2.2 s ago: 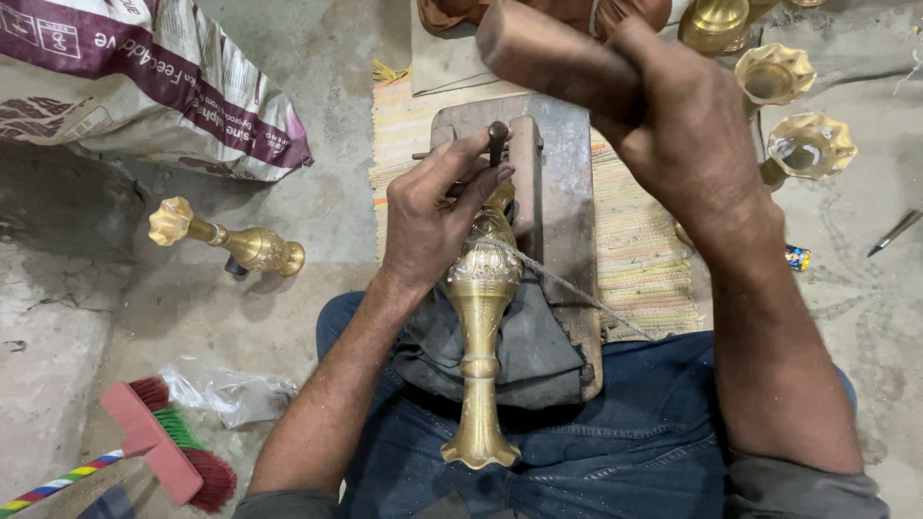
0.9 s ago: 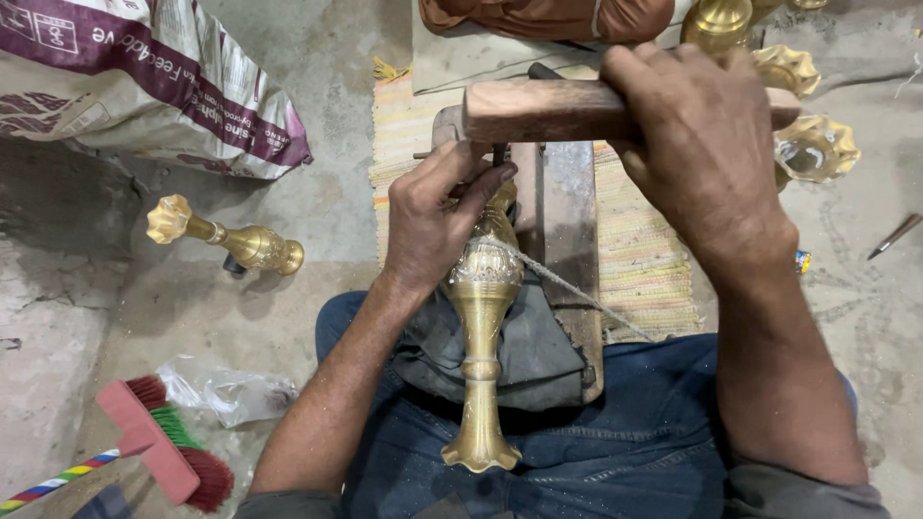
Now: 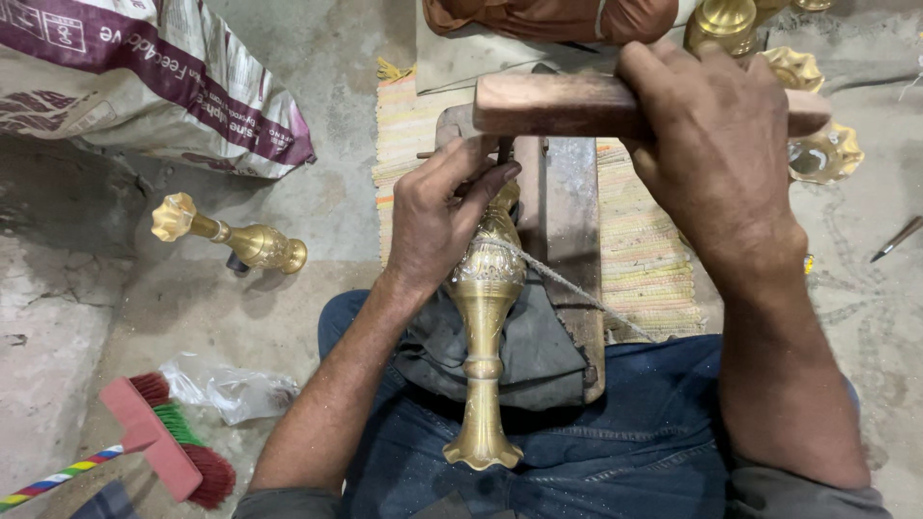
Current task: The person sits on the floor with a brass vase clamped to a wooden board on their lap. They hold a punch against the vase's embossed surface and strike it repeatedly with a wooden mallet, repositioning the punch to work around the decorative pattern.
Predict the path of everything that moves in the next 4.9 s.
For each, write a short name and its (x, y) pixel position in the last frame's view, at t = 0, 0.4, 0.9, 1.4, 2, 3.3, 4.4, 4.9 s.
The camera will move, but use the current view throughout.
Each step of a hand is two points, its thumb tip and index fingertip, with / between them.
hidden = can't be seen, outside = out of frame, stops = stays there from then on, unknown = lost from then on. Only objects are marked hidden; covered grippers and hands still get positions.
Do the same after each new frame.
wooden mallet: (627, 108) (610, 108) (610, 105) (606, 63) (638, 72) (586, 99) (593, 63) (594, 95)
dark metal punch: (503, 153) (503, 147) (503, 150) (503, 136) stops
left hand: (511, 175)/(505, 139) (510, 171)/(502, 139) (509, 175)/(499, 134) (509, 170)/(500, 130) (511, 169)/(501, 128) (508, 165)/(503, 124) (512, 162)/(512, 120) (500, 171)/(498, 129)
right hand: (630, 117)/(638, 82) (627, 131)/(636, 97) (620, 120)/(628, 85) (612, 112)/(629, 74) (640, 113)/(622, 86) (600, 118)/(607, 85) (595, 96)/(615, 62) (603, 107)/(618, 77)

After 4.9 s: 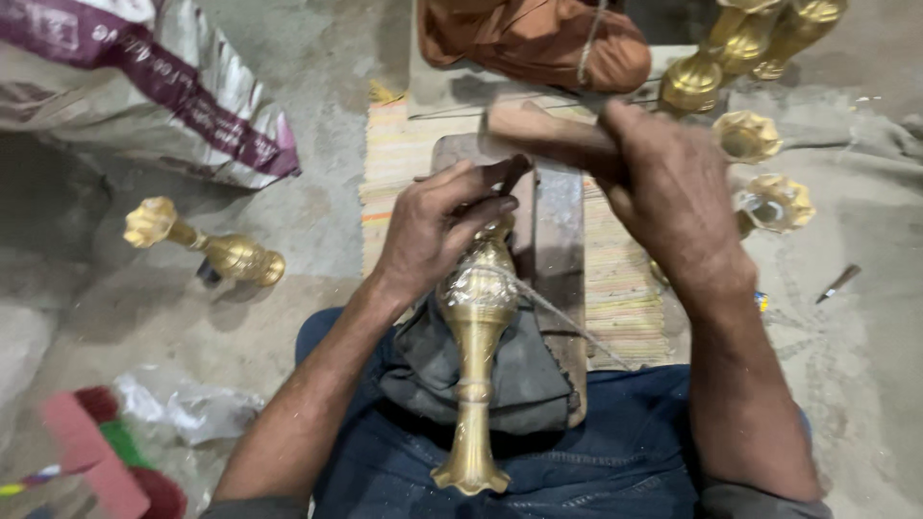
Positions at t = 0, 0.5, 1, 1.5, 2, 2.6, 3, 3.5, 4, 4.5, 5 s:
wooden mallet: (591, 148) (597, 134) (650, 89) (599, 105) (596, 148) (592, 145) (587, 116) (591, 144) (608, 94) (582, 149) (529, 187)
dark metal punch: (511, 177) (485, 166) (499, 169) (499, 170) (498, 175) (499, 173) (502, 167) (503, 171) (503, 169) (496, 176) (459, 167)
left hand: (504, 211)/(505, 172) (486, 199)/(479, 151) (500, 202)/(495, 155) (498, 203)/(495, 157) (499, 203)/(497, 156) (500, 203)/(498, 154) (501, 202)/(499, 155) (498, 203)/(500, 159) (497, 206)/(497, 159) (492, 204)/(492, 161) (475, 190)/(465, 164)
right hand: (599, 160)/(614, 136) (599, 170)/(605, 100) (605, 136)/(632, 87) (594, 160)/(602, 107) (609, 156)/(622, 130) (605, 177)/(618, 149) (594, 167)/(603, 131) (606, 148)/(621, 133) (585, 154)/(607, 123) (604, 169)/(613, 143) (509, 220)/(511, 219)

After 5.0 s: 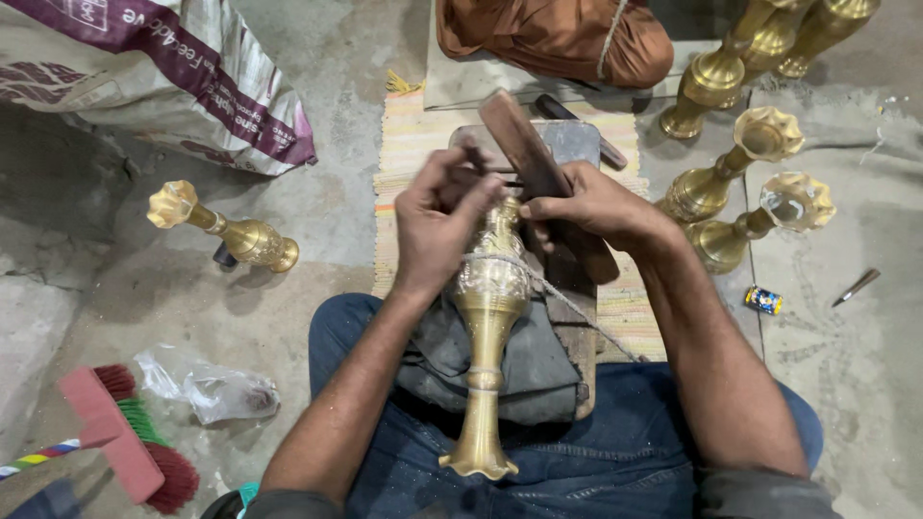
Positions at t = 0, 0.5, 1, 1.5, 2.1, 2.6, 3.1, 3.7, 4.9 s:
wooden mallet: (545, 180) (601, 134) (619, 109) (604, 136) (612, 108) (630, 145) (616, 105) (618, 119) (607, 140)
dark metal punch: (477, 159) (514, 169) (503, 163) (515, 170) (514, 167) (513, 171) (515, 164) stops
left hand: (492, 182)/(483, 156) (515, 200)/(506, 157) (514, 195)/(502, 155) (517, 197)/(507, 161) (516, 198)/(506, 159) (519, 195)/(509, 158) stops
right hand: (524, 213)/(525, 213) (607, 153)/(615, 109) (606, 140)/(642, 110) (614, 162)/(638, 124) (619, 149)/(640, 118) (624, 156)/(644, 124) (619, 155)/(642, 123) (630, 154)/(650, 122) (610, 156)/(628, 122)

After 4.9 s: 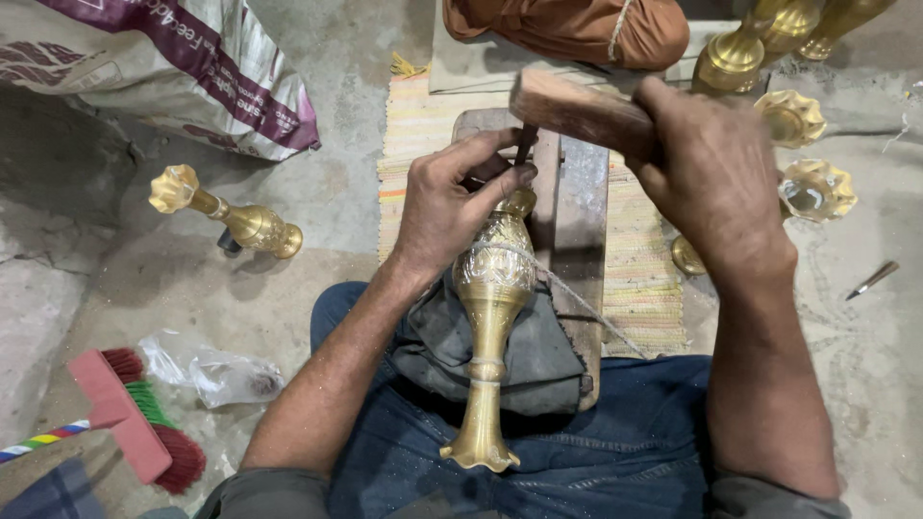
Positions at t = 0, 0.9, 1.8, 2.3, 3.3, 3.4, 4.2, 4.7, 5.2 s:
wooden mallet: (620, 124) (627, 123) (622, 124) (618, 88) (618, 79) (613, 124) (624, 86) (620, 98) (617, 119)
dark metal punch: (524, 148) (521, 149) (523, 147) (526, 143) (527, 146) (524, 151) (509, 136) stops

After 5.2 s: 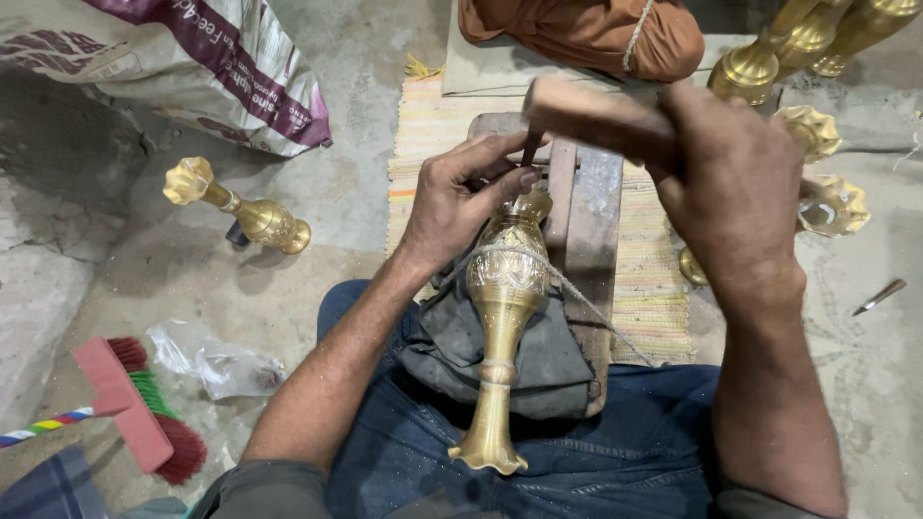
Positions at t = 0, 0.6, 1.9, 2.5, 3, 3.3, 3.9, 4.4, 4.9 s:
wooden mallet: (637, 130) (650, 138) (645, 138) (632, 132) (643, 89) (639, 130) (635, 133) (670, 86) (659, 84)
right hand: (640, 148)/(666, 119) (648, 153)/(669, 119) (651, 146)/(671, 108) (631, 148)/(642, 114) (621, 140)/(655, 100) (640, 147)/(667, 113) (643, 144)/(662, 122) (634, 111)/(661, 71) (623, 138)/(654, 106)

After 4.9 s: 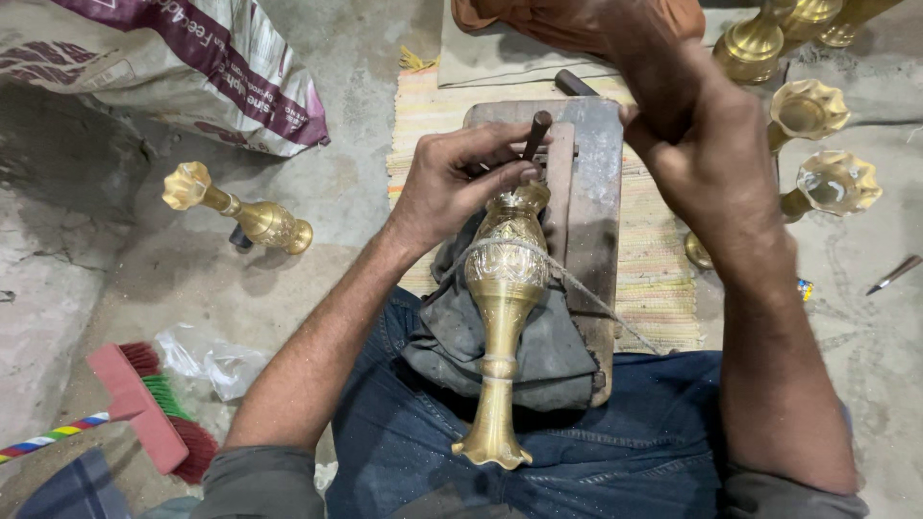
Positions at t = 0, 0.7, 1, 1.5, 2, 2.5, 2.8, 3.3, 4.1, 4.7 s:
wooden mallet: (656, 69) (651, 71) (629, 120) (632, 86) (634, 122) (613, 72) (540, 140) (570, 152) (634, 107) (634, 111)
dark metal punch: (534, 140) (525, 140) (520, 150) (521, 141) (513, 150) (514, 145) (491, 141) (518, 137) (529, 138) (526, 146)
left hand: (529, 174)/(536, 133) (521, 174)/(530, 132) (521, 175)/(529, 133) (517, 171)/(525, 128) (512, 173)/(521, 130) (512, 177)/(516, 137) (500, 169)/(502, 134) (522, 167)/(517, 127) (529, 171)/(531, 132) (527, 172)/(529, 128)
right hand: (621, 126)/(652, 92) (628, 120)/(656, 88) (637, 136)/(655, 102) (631, 128)/(654, 96) (642, 134)/(660, 104) (617, 125)/(638, 89) (531, 191)/(540, 150) (545, 195)/(540, 190) (635, 121)/(657, 91) (627, 122)/(661, 98)

